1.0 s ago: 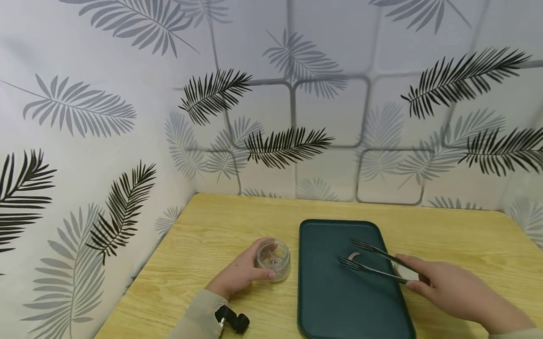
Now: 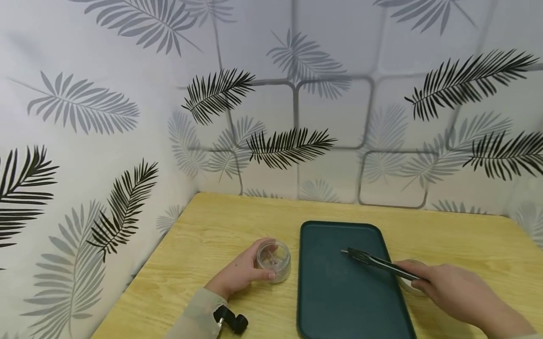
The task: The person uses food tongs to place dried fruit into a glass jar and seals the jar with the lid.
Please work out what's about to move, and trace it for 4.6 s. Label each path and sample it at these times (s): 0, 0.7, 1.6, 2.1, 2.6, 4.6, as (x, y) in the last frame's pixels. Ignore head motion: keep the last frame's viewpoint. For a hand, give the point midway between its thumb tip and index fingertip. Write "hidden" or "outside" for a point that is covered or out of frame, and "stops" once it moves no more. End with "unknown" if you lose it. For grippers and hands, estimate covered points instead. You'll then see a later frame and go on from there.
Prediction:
metal food tongs: (397, 270) (355, 259) (324, 261) (344, 260) (385, 255) (461, 270)
dried fruit slice: (345, 251) (302, 238) (271, 247) hidden hidden hidden
right hand: (391, 267) (357, 258) (329, 259) (341, 257) (376, 252) (451, 273)

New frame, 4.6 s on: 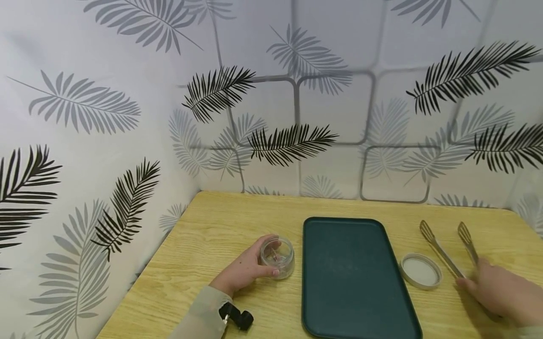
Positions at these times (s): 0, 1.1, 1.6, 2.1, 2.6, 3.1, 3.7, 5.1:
white jar lid: (421, 271) (421, 271) (420, 273) (422, 269) (414, 266) (407, 262) (365, 248) (283, 256)
right hand: (454, 267) (419, 261) (411, 264) (409, 261) (397, 253) (392, 249) (353, 237) (279, 249)

